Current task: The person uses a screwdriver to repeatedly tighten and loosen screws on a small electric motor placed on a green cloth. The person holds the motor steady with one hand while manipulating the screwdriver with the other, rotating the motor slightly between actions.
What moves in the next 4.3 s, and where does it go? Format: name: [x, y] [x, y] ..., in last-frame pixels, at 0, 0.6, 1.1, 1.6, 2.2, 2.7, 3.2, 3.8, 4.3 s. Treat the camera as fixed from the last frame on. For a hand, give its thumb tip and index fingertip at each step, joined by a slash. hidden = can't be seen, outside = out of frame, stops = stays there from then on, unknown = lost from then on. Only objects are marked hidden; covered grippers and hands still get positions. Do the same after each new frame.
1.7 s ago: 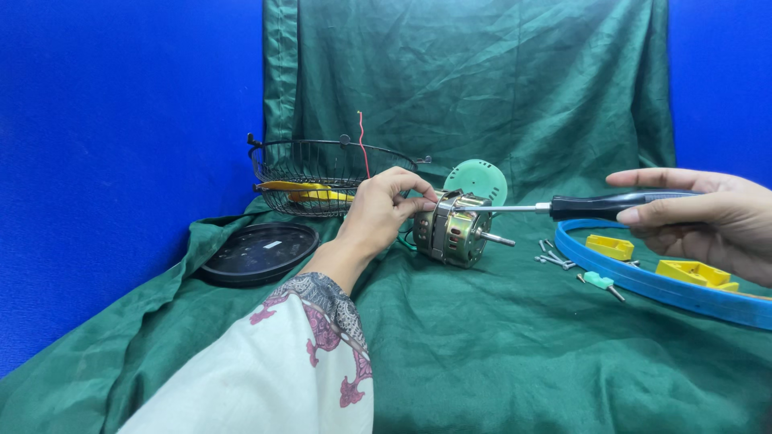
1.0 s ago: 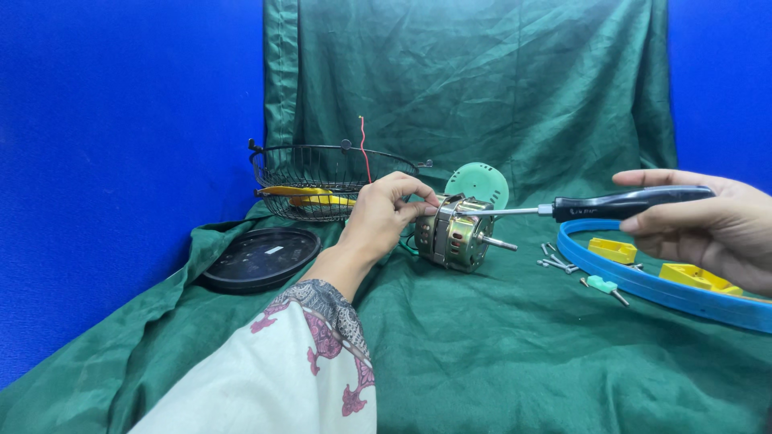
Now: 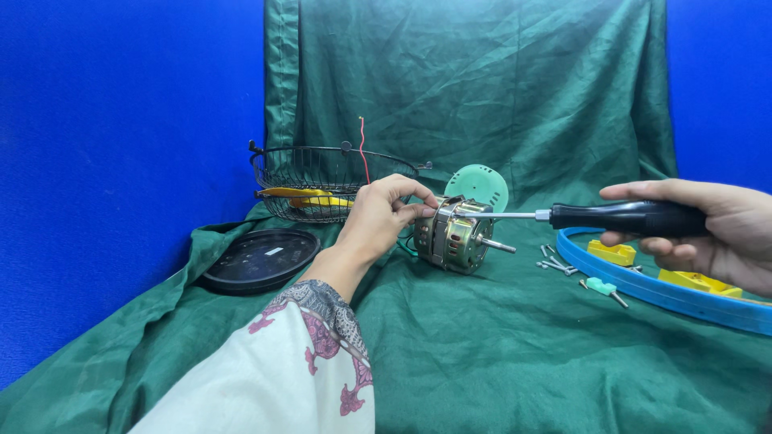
black-handled screwdriver: [579, 216] [580, 214] [584, 221] [577, 217] [572, 216] [570, 226] [574, 217] [574, 218] [514, 221]
metal electric motor: [454, 234] [453, 235] [454, 235] [450, 233] [449, 234] [450, 233] [450, 232] [451, 233] [410, 224]
left hand: [428, 214]/[431, 202] [428, 211]/[433, 201] [435, 214]/[435, 203] [429, 212]/[431, 207] [429, 210]/[432, 207] [429, 209]/[432, 205] [428, 209]/[429, 206] [430, 210]/[433, 207] [394, 202]/[394, 198]
right hand: [636, 196]/[596, 195] [652, 169]/[601, 194] [658, 183]/[633, 212] [648, 208]/[630, 203] [652, 188]/[613, 204] [631, 246]/[610, 216] [627, 211]/[604, 193] [637, 201]/[608, 205] [557, 241]/[547, 223]

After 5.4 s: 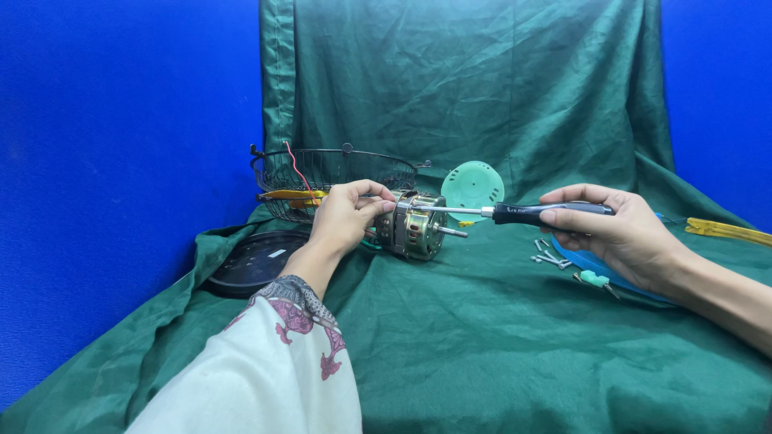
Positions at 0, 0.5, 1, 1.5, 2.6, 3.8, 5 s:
right hand: [556, 217]/[546, 205] [555, 220]/[535, 220] [550, 214]/[528, 218] [558, 220]/[540, 212] [554, 245]/[540, 211] [553, 254]/[537, 209] [555, 236]/[541, 196]

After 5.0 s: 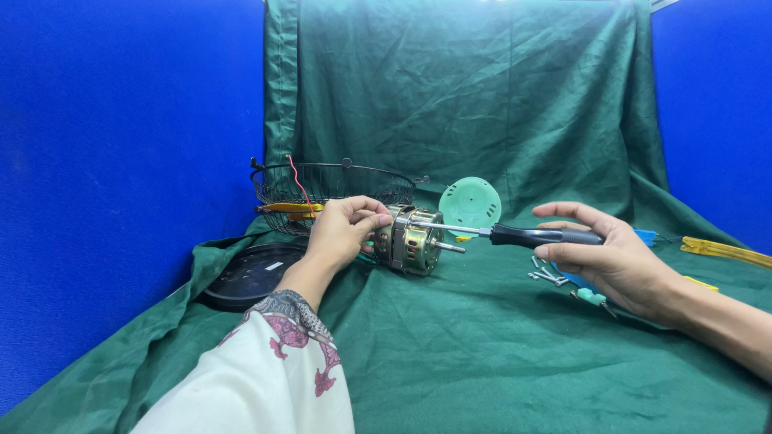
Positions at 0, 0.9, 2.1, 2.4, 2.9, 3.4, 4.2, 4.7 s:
right hand: [548, 254]/[535, 214] [559, 221]/[536, 224] [566, 215]/[529, 241] [550, 236]/[539, 216] [561, 233]/[543, 233] [556, 217]/[528, 232] [560, 230]/[539, 223] [548, 226]/[524, 237]

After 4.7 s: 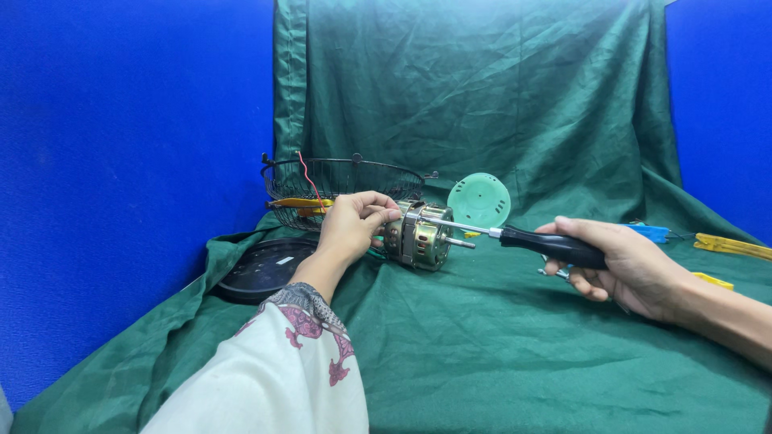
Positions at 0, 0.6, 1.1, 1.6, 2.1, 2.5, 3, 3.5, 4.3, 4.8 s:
black-handled screwdriver: [515, 237] [516, 237] [517, 232] [515, 200] [515, 228] [517, 235] [515, 236] [514, 243] [513, 231] [513, 243]
right hand: [562, 222]/[536, 233] [561, 233]/[543, 232] [562, 214]/[541, 235] [566, 167]/[551, 195] [563, 255]/[538, 220] [568, 231]/[552, 249] [568, 213]/[546, 247] [551, 252]/[546, 259] [551, 258]/[539, 230] [540, 273]/[534, 234]

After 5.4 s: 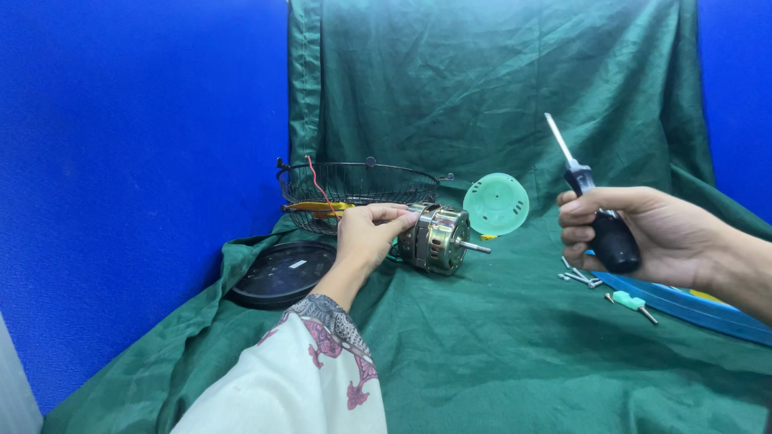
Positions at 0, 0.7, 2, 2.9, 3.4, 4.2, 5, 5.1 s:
black-handled screwdriver: [586, 190] [452, 193] [523, 228] [562, 223] [555, 216] [593, 197] [635, 234] [629, 243]
metal electric motor: [432, 239] [429, 237] [426, 232] [436, 240] [496, 231] [506, 244] [500, 245] [498, 247]
long silver bolt: hidden [443, 220] [482, 243] [548, 269] stops
left hand: [413, 218]/[408, 216] [414, 215]/[412, 214] [488, 230]/[489, 225] [468, 232]/[423, 205] [526, 236]/[457, 201] [512, 224]/[496, 213] [513, 242]/[483, 224] [511, 244]/[482, 224]
right hand: [571, 198]/[569, 201] [443, 231]/[454, 219] [498, 233]/[488, 238] [551, 247]/[551, 248] [518, 212]/[528, 235] [563, 214]/[559, 196] [619, 239]/[636, 261] [615, 248]/[624, 267]

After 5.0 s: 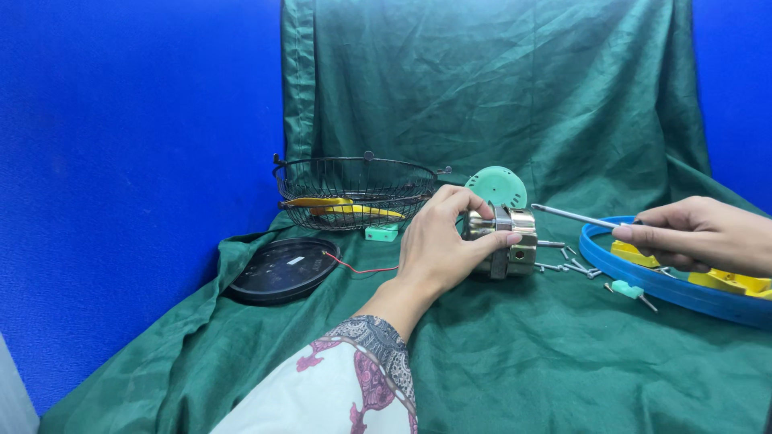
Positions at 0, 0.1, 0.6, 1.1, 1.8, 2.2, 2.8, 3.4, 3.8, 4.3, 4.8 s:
black-handled screwdriver: [633, 229] [628, 238] [620, 240] [622, 240] [639, 240] [617, 217] [618, 218] [607, 208] [606, 220] [614, 226] [608, 223]
metal electric motor: [501, 242] [499, 243] [499, 241] [498, 247] [497, 248] [481, 240] [485, 237] [479, 238] stops
left hand: [514, 239]/[483, 220] [512, 241]/[482, 221] [511, 239]/[483, 221] [525, 238]/[526, 220] [533, 241]/[534, 229] [508, 221]/[511, 205] [521, 260]/[522, 207] [511, 234]/[504, 189] [452, 215]/[455, 215] [457, 218]/[459, 217] [455, 222]/[458, 216]
right hand: [618, 234]/[634, 256] [614, 243]/[622, 262] [597, 249]/[612, 265] [636, 262]/[597, 234] [672, 261]/[647, 238] [669, 196]/[635, 194] [651, 199]/[635, 209] [648, 232]/[622, 193] [665, 177]/[641, 199] [686, 184]/[630, 217] [701, 178]/[642, 213]

